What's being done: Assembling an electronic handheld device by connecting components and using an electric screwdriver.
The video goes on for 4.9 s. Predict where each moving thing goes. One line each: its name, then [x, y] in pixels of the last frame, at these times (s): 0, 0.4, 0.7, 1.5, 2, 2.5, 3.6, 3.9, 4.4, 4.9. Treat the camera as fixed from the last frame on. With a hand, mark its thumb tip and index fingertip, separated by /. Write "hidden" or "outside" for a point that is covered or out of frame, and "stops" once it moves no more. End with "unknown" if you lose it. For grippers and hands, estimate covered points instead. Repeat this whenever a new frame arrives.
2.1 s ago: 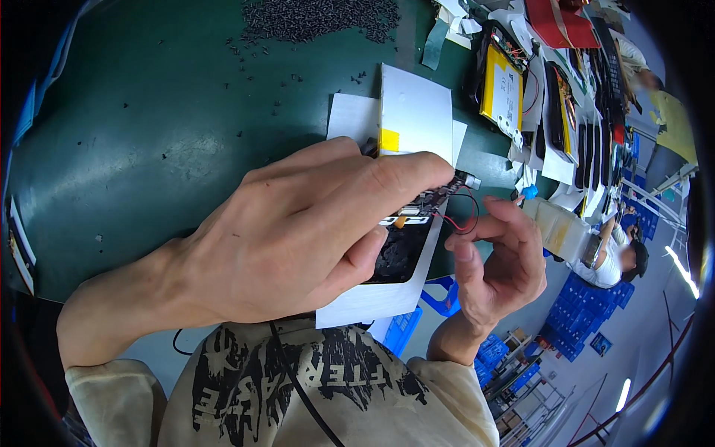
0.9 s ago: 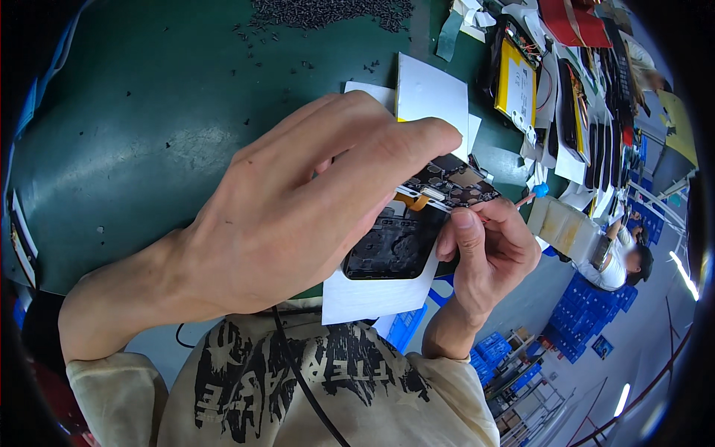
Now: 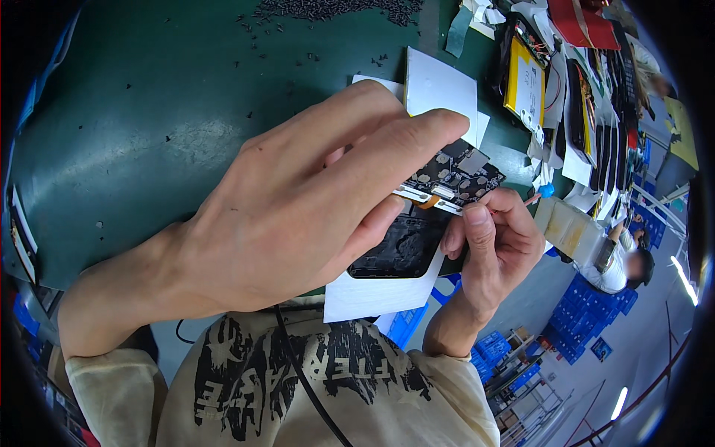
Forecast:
right hand: [465, 202]/[464, 205] [469, 200]/[466, 202] [469, 199]/[465, 202] [484, 195]/[476, 195] [494, 195]/[482, 189] [491, 197]/[477, 193] [501, 207]/[494, 185] [484, 207]/[482, 199] [497, 204]/[481, 203] [463, 212]/[477, 190]

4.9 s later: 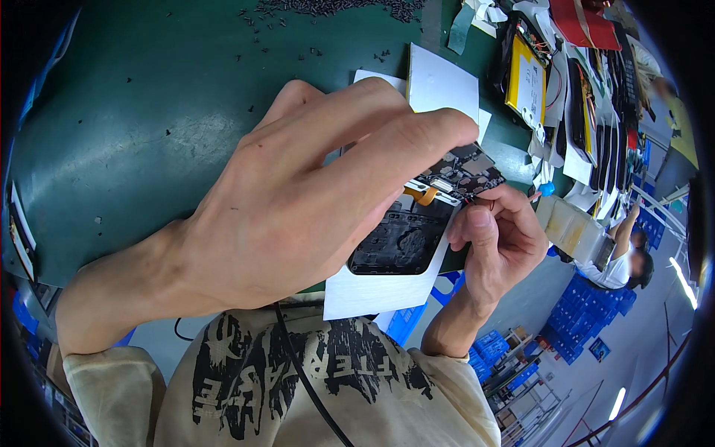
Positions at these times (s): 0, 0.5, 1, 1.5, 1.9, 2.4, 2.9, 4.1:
right hand: [462, 209]/[476, 186] [456, 204]/[466, 198] [460, 204]/[468, 200] [462, 201]/[468, 194] stops

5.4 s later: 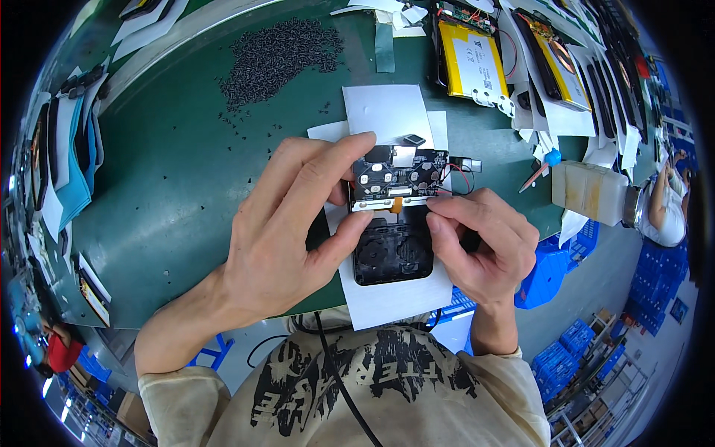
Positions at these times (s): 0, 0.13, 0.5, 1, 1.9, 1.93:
right hand: [435, 212]/[439, 201] [438, 216]/[447, 208] [443, 219]/[453, 218] [433, 209]/[444, 191] [434, 205]/[445, 197] [434, 205]/[445, 197]

